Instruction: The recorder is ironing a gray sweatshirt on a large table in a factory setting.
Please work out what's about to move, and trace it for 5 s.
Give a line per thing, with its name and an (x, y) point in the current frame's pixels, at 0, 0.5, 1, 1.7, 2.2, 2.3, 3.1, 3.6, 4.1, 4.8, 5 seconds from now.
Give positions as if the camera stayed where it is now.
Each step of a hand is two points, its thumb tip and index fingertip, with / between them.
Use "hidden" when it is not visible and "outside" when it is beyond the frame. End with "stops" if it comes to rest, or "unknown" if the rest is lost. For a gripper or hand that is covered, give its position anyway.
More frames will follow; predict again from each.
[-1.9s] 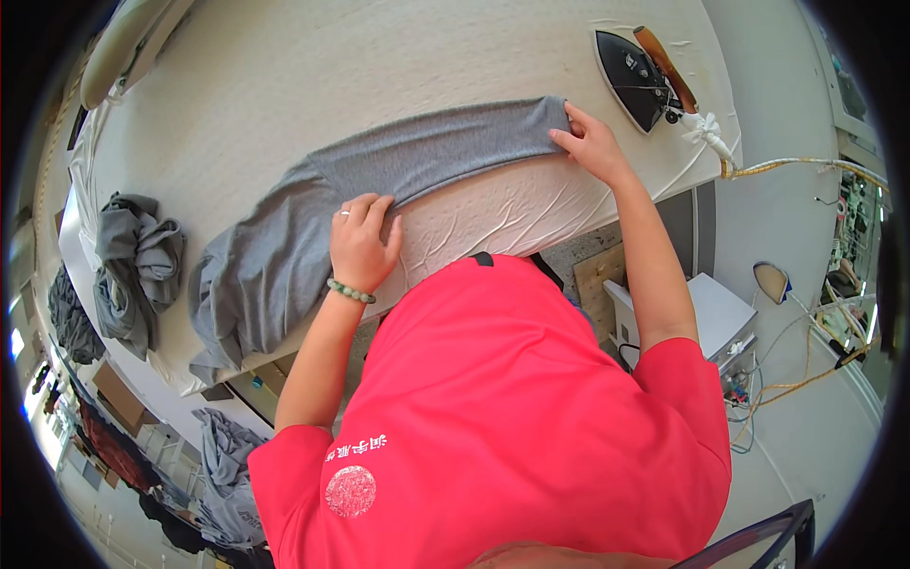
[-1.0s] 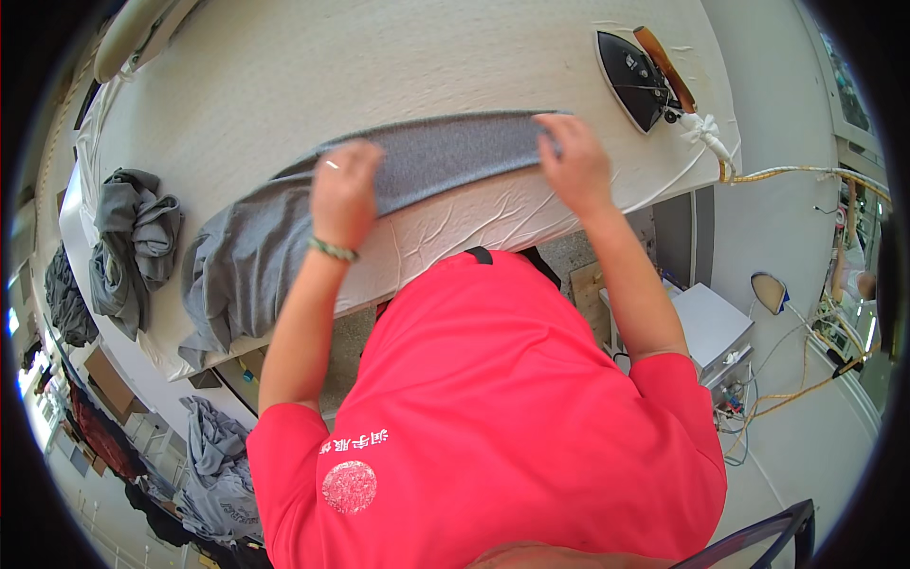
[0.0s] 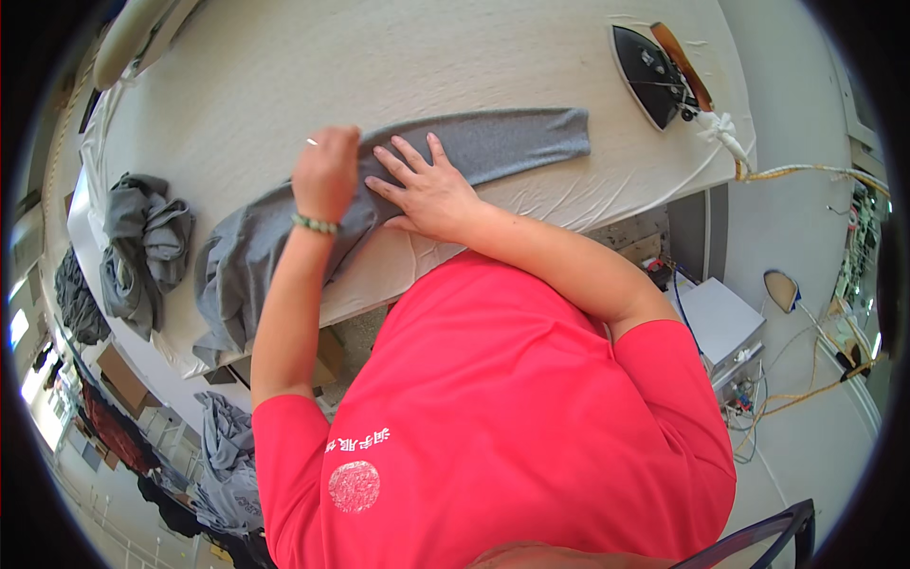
gray MERCI hooded sweatshirt: (355, 211) (341, 203) (361, 189) (352, 203) (355, 202) (355, 202) (351, 202) (339, 204) (317, 217) (347, 197) (346, 196)
black steam iron with wooden handle: (655, 74) (655, 74) (655, 74) (655, 74) (655, 74) (648, 70) (594, 134) (577, 157) (515, 175) (464, 189) (589, 148)
left hand: (357, 149)/(356, 136) (463, 176)/(470, 142) (533, 157)/(538, 124) (561, 182)/(563, 156) (568, 181)/(570, 153) unknown
right hand: (398, 212)/(377, 182) (579, 132)/(585, 127) (572, 139)/(573, 111) (564, 124)/(543, 109) (627, 74)/(619, 51) (667, 49)/(673, 29) (606, 125)/(605, 106) (588, 158)/(589, 134) (530, 183)/(525, 153) (490, 201)/(491, 171) (591, 142)/(604, 130)

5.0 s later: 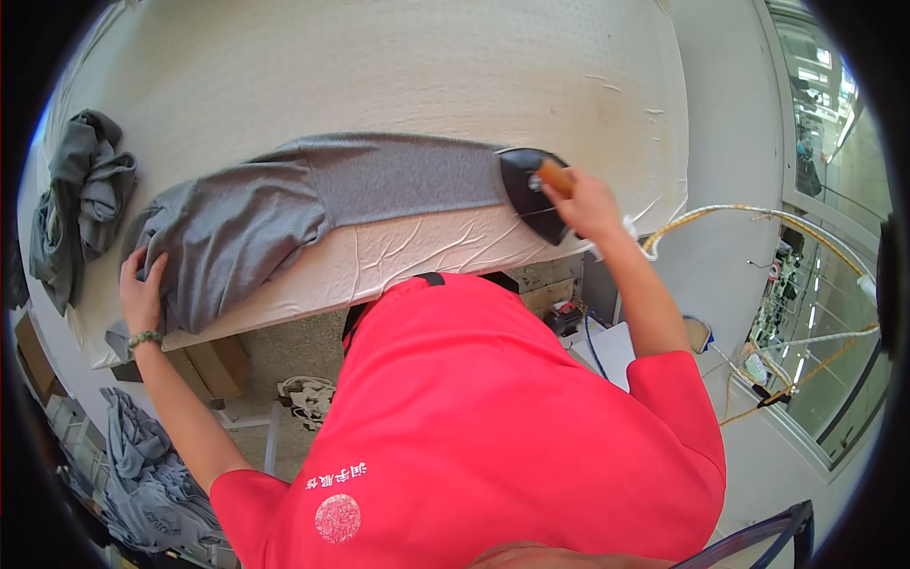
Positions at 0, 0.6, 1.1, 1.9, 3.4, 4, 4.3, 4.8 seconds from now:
gray MERCI hooded sweatshirt: (284, 199) (249, 206) (245, 209) (231, 168) (370, 198) (372, 214) (362, 215) outside
black steam iron with wooden handle: (540, 191) (576, 152) (502, 193) (609, 150) stops
left hand: (149, 260)/(138, 252) (149, 258)/(138, 258) (165, 281)/(158, 285) unknown
right hand: (544, 186)/(556, 177) (582, 148)/(590, 133) (514, 198)/(517, 182) (526, 148)/(531, 139) (517, 203)/(514, 194) (514, 203)/(511, 198) (475, 210)/(473, 206) (754, 60)/(761, 44)

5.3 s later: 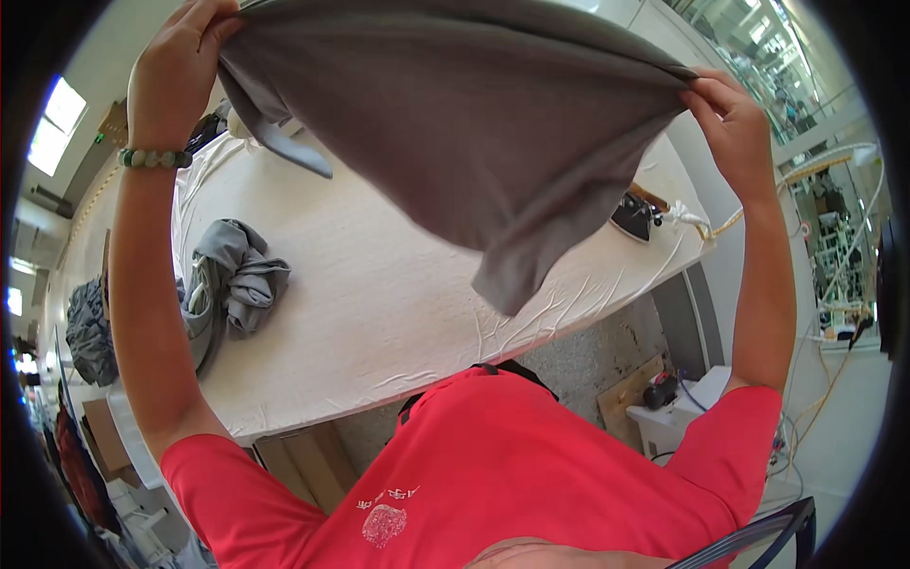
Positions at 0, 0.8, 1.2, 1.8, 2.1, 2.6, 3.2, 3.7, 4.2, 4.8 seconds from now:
gray MERCI hooded sweatshirt: (469, 121) (527, 210) (610, 142) (452, 231) (440, 246) (442, 253) (435, 255) (456, 264) (455, 243) (475, 215)
left hand: (226, 21)/(227, 5) (450, 43)/(454, 43) (493, 1)/(501, 2) (335, 152)/(341, 146) (351, 211)/(356, 195) (337, 300)/(335, 292) (418, 380)/(397, 378) (442, 244)/(446, 228) (492, 144)/(473, 136) (482, 152)/(494, 155)
right hand: (700, 85)/(697, 73) (678, 203)/(670, 203) (711, 203)/(708, 199) (421, 344)/(427, 341) (393, 365)/(392, 356) (477, 321)/(475, 312) (537, 277)/(550, 261) (534, 285)/(543, 273) (538, 290)/(543, 281) (535, 293)/(538, 286)

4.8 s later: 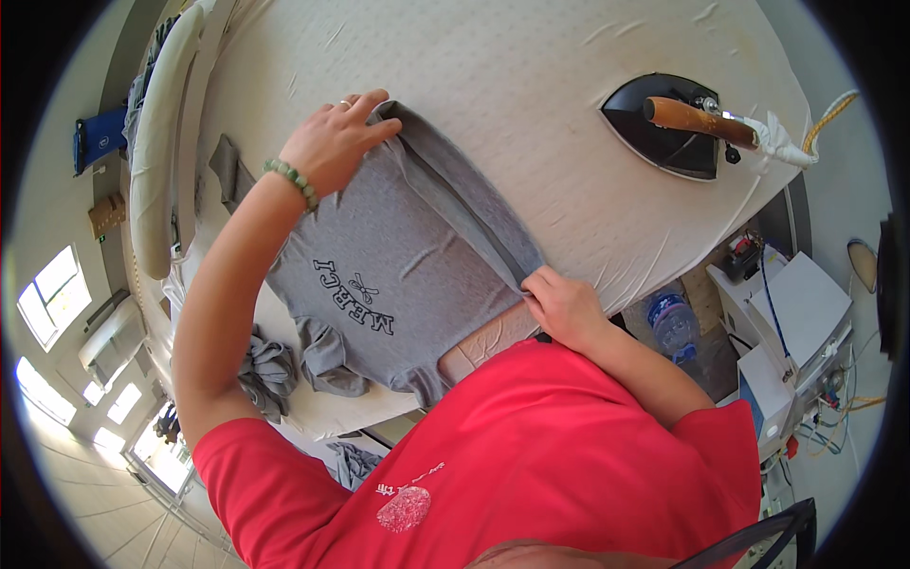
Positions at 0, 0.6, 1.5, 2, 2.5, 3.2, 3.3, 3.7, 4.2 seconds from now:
gray MERCI hooded sweatshirt: (395, 256) (370, 313) (372, 346) (377, 352) (374, 356) (370, 345) (372, 341) (353, 335) (409, 259)
left hand: (362, 130)/(385, 119) (250, 226)/(254, 219) (268, 304)/(267, 303) (243, 307)/(244, 303) (229, 300)/(231, 298) (223, 283)/(221, 262) (222, 270)/(218, 251) (207, 178)/(212, 162) (376, 93)/(370, 92)
right hand: (528, 300)/(529, 290) (529, 328)/(530, 323) (532, 337)/(529, 328) (532, 343)/(536, 341) (533, 349)/(534, 345) (531, 333)/(534, 322) (525, 330)/(531, 319) (516, 380)/(522, 370) (546, 284)/(554, 289)

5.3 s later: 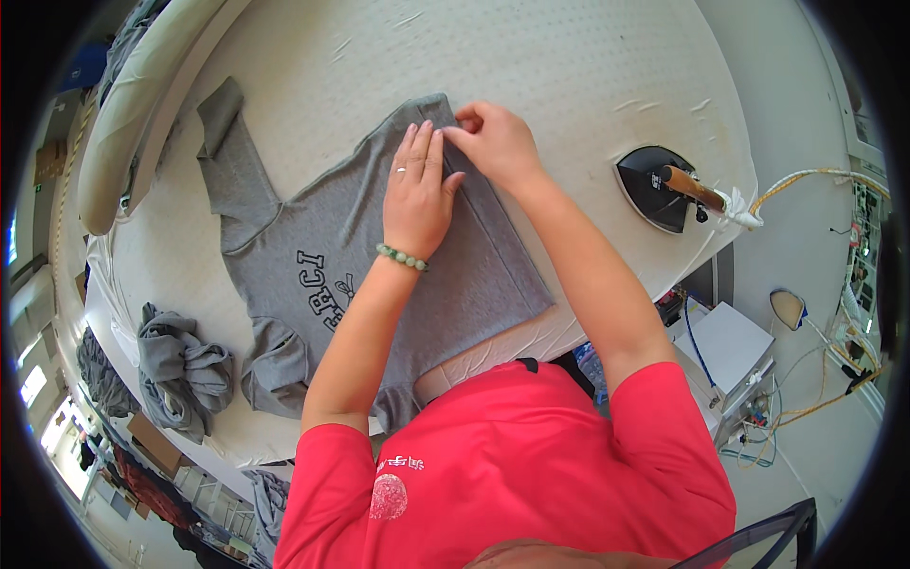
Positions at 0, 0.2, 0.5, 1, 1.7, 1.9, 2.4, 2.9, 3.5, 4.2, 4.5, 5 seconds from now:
gray MERCI hooded sweatshirt: (363, 256) (359, 252) (363, 252) (368, 250) (388, 261) (387, 267) (396, 271) (393, 264) (366, 257) (387, 272) (401, 264) (403, 266)
left hand: (457, 172)/(439, 131) (462, 173)/(437, 125) (464, 172)/(437, 124) (473, 164)/(438, 118) (510, 259)/(493, 208) (519, 244)/(497, 196) (453, 123)/(441, 81) (434, 97)/(414, 90) (313, 212)/(314, 197) (403, 175)/(398, 134) (440, 161)/(432, 119) (452, 151)/(439, 109)
right hand: (455, 132)/(467, 125) (444, 114)/(454, 108) (447, 114)/(455, 109) (495, 243)/(496, 240) (518, 264)/(518, 254) (523, 276)/(526, 258) (492, 316)/(506, 265) (442, 260)/(444, 200) (410, 190)/(394, 154) (418, 169)/(405, 127) (445, 138)/(433, 100) (517, 281)/(515, 259)

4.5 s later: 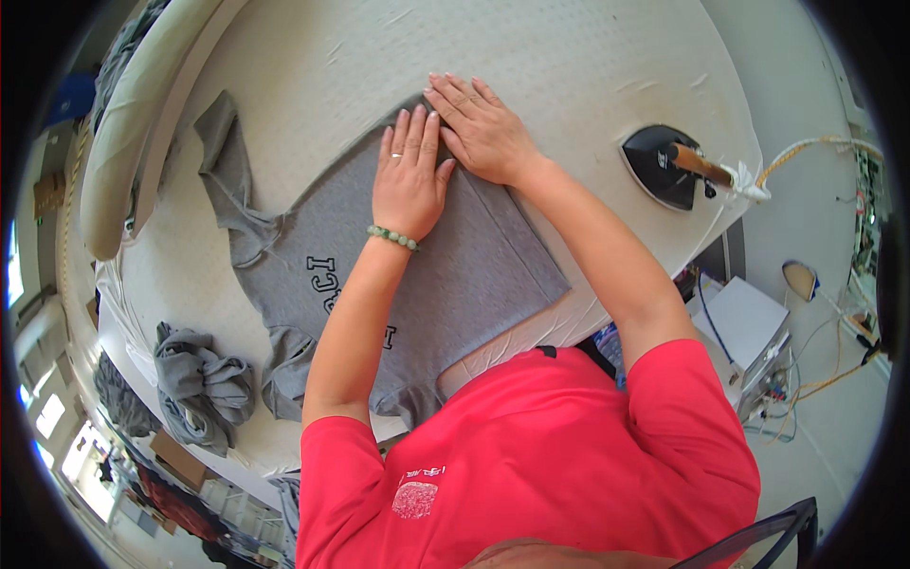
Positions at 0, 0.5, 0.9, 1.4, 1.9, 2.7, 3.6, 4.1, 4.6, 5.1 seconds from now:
gray MERCI hooded sweatshirt: (415, 263) (418, 265) (425, 272) (426, 268) (391, 270) (404, 298) (374, 301) (350, 348) (374, 336) (389, 330)
left hand: (446, 157)/(434, 115) (456, 146)/(440, 106) (455, 157)/(433, 113) (462, 148)/(429, 105) (483, 162)/(447, 123) (541, 297)/(535, 273) (377, 381)/(382, 386) (382, 384)/(387, 387) (381, 386)/(386, 389) (383, 386)/(365, 385)
right hand: (448, 134)/(432, 96) (532, 271)/(528, 249) (450, 127)/(456, 112) (455, 122)/(449, 133) (540, 269)/(542, 263) (459, 244)/(449, 196) (344, 411)/(325, 410) (254, 368)/(242, 355) (329, 360)/(328, 356) (332, 357)/(326, 356)

